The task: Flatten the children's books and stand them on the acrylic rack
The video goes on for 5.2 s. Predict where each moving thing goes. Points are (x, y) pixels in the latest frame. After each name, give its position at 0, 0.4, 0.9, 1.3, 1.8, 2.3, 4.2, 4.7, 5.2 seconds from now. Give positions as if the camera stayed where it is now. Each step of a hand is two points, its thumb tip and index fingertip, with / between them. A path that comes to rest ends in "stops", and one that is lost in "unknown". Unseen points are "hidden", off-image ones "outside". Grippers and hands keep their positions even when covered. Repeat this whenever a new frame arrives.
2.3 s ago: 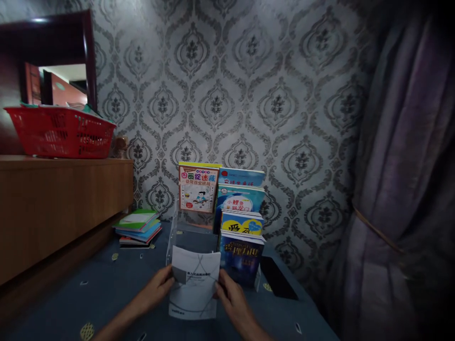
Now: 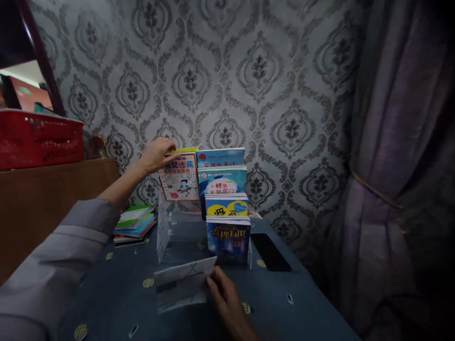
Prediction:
white and grey booklet: (184, 285) (185, 287) (186, 284) (184, 278) (186, 277) (185, 279) (177, 182) (177, 193) (177, 197)
red-bordered hide-and-seek picture book: (179, 177) (180, 178) (179, 178) (178, 179) (178, 178) (170, 156) (178, 201) (193, 182) (184, 177)
left hand: (179, 154)/(175, 152) (175, 163)/(173, 158) (171, 164)/(172, 153) (157, 175)/(160, 167) (171, 162)/(170, 156) (158, 140)/(152, 141) (166, 163)/(169, 165) (154, 169)/(157, 174) (165, 188)/(163, 187)
right hand: (207, 277)/(204, 282) (207, 280)/(203, 278) (206, 276)/(201, 278) (204, 272)/(200, 274) (206, 271)/(202, 273) (206, 273)/(202, 275) (191, 184)/(189, 182) (191, 191)/(189, 187) (190, 204)/(192, 195)

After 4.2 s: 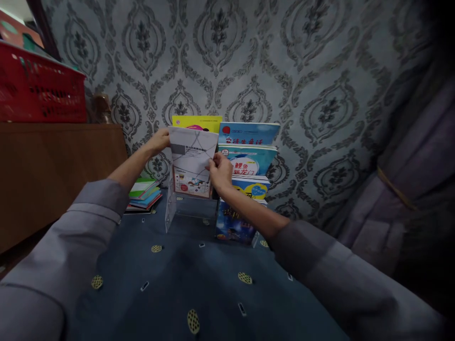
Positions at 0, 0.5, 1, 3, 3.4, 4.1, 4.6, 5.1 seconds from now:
white and grey booklet: (193, 156) (190, 168) (189, 172) (188, 174) stops
red-bordered hide-and-seek picture book: (193, 176) (211, 157) (200, 151) stops
left hand: (183, 133)/(184, 136) (169, 139)/(169, 145) (177, 161)/(174, 161) (173, 164)/(171, 168) (174, 165)/(172, 168) (172, 166)/(172, 167) stops
right hand: (208, 160)/(205, 157) (206, 167)/(203, 163) (204, 181)/(206, 172) (202, 191)/(203, 176) (203, 189)/(206, 176) (202, 191)/(204, 179) (201, 193)/(204, 180) (200, 194)/(203, 182)

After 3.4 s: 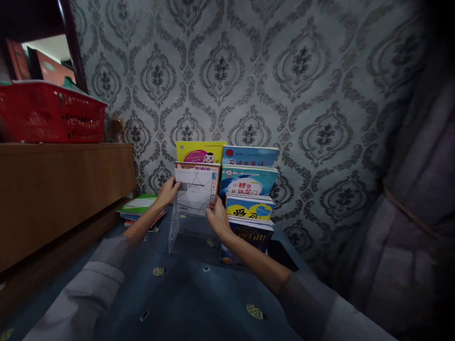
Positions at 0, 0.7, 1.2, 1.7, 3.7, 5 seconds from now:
green book with white text panel: (139, 205) (139, 205) (139, 205) (139, 205) (145, 203) (136, 277)
left hand: (180, 183)/(178, 185) (178, 184)/(178, 184) (178, 185)/(178, 185) (178, 186)/(178, 184) (145, 214)/(144, 215) (122, 311)/(135, 295)
right hand: (208, 208)/(211, 194) (206, 210)/(209, 197) (205, 211)/(208, 199) (204, 213)/(207, 200) (216, 282)/(210, 271) (215, 289)/(206, 285)

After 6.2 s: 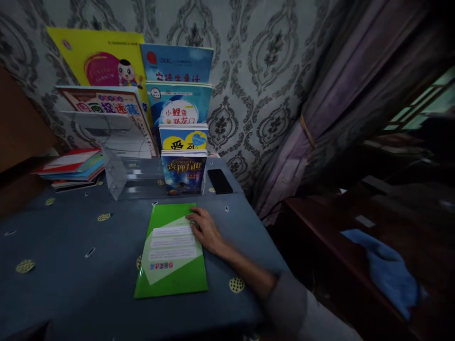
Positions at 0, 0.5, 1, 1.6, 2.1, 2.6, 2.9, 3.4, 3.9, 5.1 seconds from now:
green book with white text panel: (173, 246) (172, 247) (174, 244) (170, 230) stops
right hand: (193, 225)/(184, 219) (193, 225)/(185, 220) (193, 224)/(186, 218) (193, 223)/(185, 217) (193, 223)/(186, 217) (193, 223)/(187, 218) (195, 220)/(188, 219) (206, 227)/(194, 220) (193, 308)/(192, 251) (187, 266)/(187, 244)

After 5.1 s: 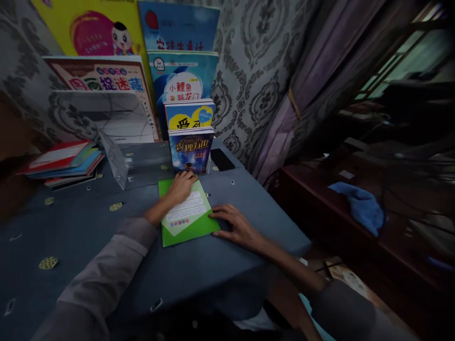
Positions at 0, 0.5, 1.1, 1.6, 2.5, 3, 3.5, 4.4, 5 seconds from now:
left hand: (190, 182)/(199, 179) (189, 182)/(200, 178) (190, 182)/(200, 178) (194, 191)/(205, 187) (155, 189)/(166, 184) (154, 189)/(163, 179) (156, 188)/(166, 182) (162, 190)/(169, 186) (162, 191)/(168, 186)
right hand: (211, 234)/(207, 215) (211, 233)/(207, 214) (214, 233)/(210, 216) (213, 233)/(211, 206) (197, 215)/(188, 204) (163, 203)/(154, 202) (171, 247)/(156, 242) (185, 190)/(180, 181) (195, 194)/(191, 182)

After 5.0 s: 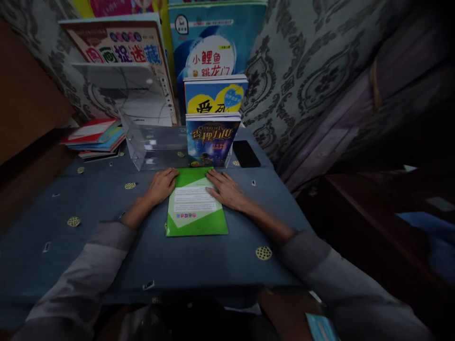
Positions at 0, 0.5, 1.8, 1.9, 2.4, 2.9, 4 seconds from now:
green book with white text panel: (195, 200) (195, 200) (195, 216) (196, 213) (198, 201) (198, 198) (195, 197)
left hand: (173, 179)/(180, 175) (175, 181)/(179, 174) (176, 210)/(183, 197) (180, 204)/(188, 192) (209, 187)/(214, 178) (218, 193)/(229, 187) (168, 194)/(170, 182)
right hand: (206, 188)/(205, 174) (213, 233)/(209, 191) (199, 306)/(187, 260) (189, 307)/(178, 261) (187, 270)/(179, 250) (199, 254)/(188, 238) (210, 184)/(207, 175)

